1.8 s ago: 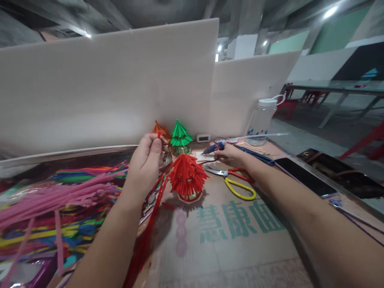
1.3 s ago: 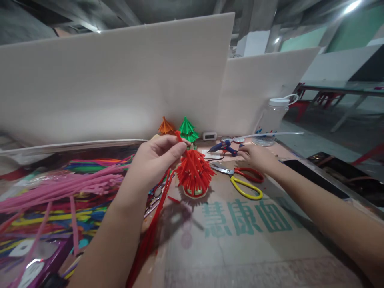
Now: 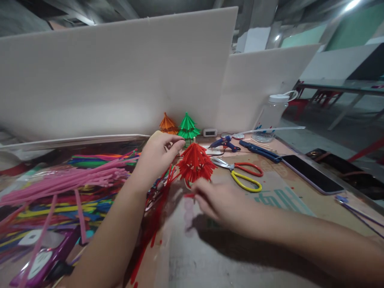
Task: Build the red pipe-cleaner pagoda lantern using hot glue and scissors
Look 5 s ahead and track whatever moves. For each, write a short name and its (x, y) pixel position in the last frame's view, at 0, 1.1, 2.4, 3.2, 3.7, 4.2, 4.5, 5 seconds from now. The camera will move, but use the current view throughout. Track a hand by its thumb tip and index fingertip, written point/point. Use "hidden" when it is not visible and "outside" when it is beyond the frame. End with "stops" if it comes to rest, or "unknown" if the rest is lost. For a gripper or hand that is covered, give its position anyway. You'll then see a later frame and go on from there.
short red pipe-cleaner piece: (190, 196) (206, 167) (201, 167) (200, 166) hidden hidden hidden hidden
left hand: (185, 143)/(185, 144) (196, 146)/(196, 145) (199, 161)/(197, 145) (202, 159)/(199, 146) (203, 165)/(199, 145) (203, 157)/(200, 146) (204, 164)/(200, 143) (202, 158)/(200, 145)
right hand: (196, 196)/(194, 195) (208, 169)/(209, 177) (200, 173)/(200, 181) (199, 173)/(202, 181) (200, 172)/(208, 183) (202, 177)/(207, 171) (214, 166)/(218, 166) (205, 170)/(210, 167)

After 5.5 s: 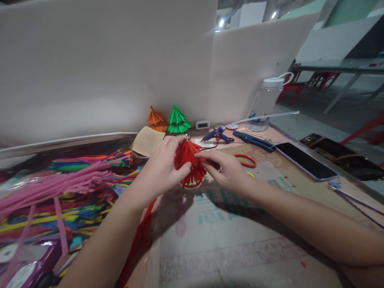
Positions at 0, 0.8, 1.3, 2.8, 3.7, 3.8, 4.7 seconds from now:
scissors with red and yellow handles: (244, 162) (244, 162) (244, 162) hidden (240, 183) (241, 183) (237, 183)
left hand: (189, 161)/(189, 140) (188, 156)/(188, 140) (188, 154)/(188, 142) (184, 175)/(187, 161) (185, 179)/(186, 169) stops
right hand: (203, 162)/(193, 158) (204, 169)/(191, 162) (202, 170)/(190, 163) unknown

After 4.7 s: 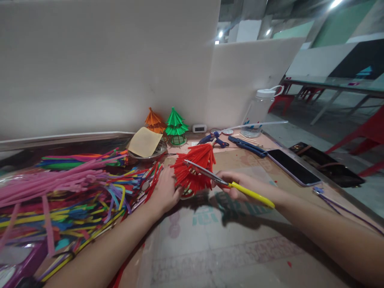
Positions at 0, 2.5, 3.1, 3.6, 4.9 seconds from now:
red pipe-cleaner pagoda lantern: (193, 168) (183, 168) stops
scissors with red and yellow handles: (231, 185) (224, 163) (222, 164) (221, 162) (227, 166)
left hand: (181, 183)/(181, 170) (161, 177)/(167, 175) (152, 181)/(152, 180) (154, 182)/(152, 181) (147, 171)/(147, 171)
right hand: (221, 196)/(212, 188) (225, 166)/(221, 156) (224, 165)/(223, 158) (224, 165)/(223, 158) (136, 248)/(139, 242)

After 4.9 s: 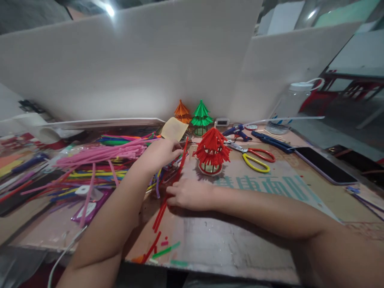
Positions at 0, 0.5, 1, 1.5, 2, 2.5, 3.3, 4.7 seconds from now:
red pipe-cleaner pagoda lantern: (212, 150) (212, 150) (214, 149) (212, 149) (214, 150) (208, 148) (205, 145) (205, 146)
blue hot glue gun: (236, 130) (236, 130) (236, 130) (236, 130) (236, 131) (240, 131) (257, 132) (246, 142)
short red pipe-cleaner piece: hidden (212, 174) (244, 160) stops
left hand: (180, 151)/(179, 152) (209, 126)/(211, 124) (216, 124)/(216, 130) (212, 124)/(213, 128) (214, 127)/(214, 130) (209, 124)/(209, 129) (206, 123)/(208, 127) (211, 125)/(212, 129)
right hand: (171, 207)/(172, 205) (216, 176)/(210, 180) (251, 151)/(248, 150) (248, 149)/(246, 145) (235, 138)/(238, 134) unknown

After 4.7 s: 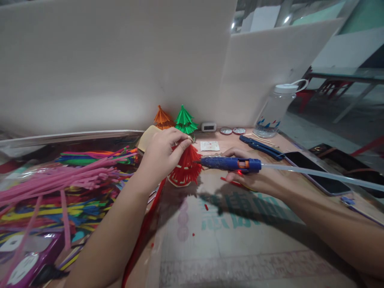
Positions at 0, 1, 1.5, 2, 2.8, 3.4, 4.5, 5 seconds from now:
blue hot glue gun: (231, 164) (232, 169) hidden (234, 165) (232, 168) (234, 165) (233, 168) (240, 135)
right hand: (217, 176)/(223, 164) (217, 180)/(222, 169) (221, 177)/(226, 167) (218, 178)/(223, 164) (217, 179)/(223, 169) (222, 176)/(227, 165) (216, 178)/(223, 168) (226, 144)/(231, 146)

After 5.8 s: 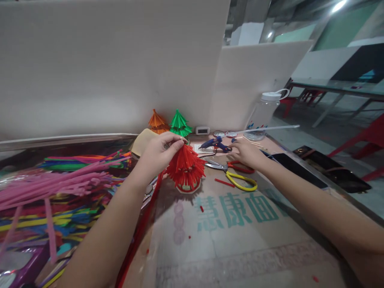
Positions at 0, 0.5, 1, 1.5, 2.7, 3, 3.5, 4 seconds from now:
short red pipe-cleaner piece: (224, 183) (224, 167) (202, 166) (197, 165) stops
left hand: (184, 141)/(185, 144) (185, 141)/(187, 144) (186, 143)/(187, 146) (190, 151)/(190, 147) (197, 160)/(192, 150) (198, 160)/(192, 150) (199, 162)/(192, 148) (199, 163)/(193, 149)
right hand: (228, 154)/(226, 151) (223, 168)/(224, 171) (202, 170)/(207, 173) (198, 171)/(203, 174) (196, 171)/(201, 176) (195, 172)/(201, 178) (198, 171)/(201, 177) (198, 170)/(201, 177)

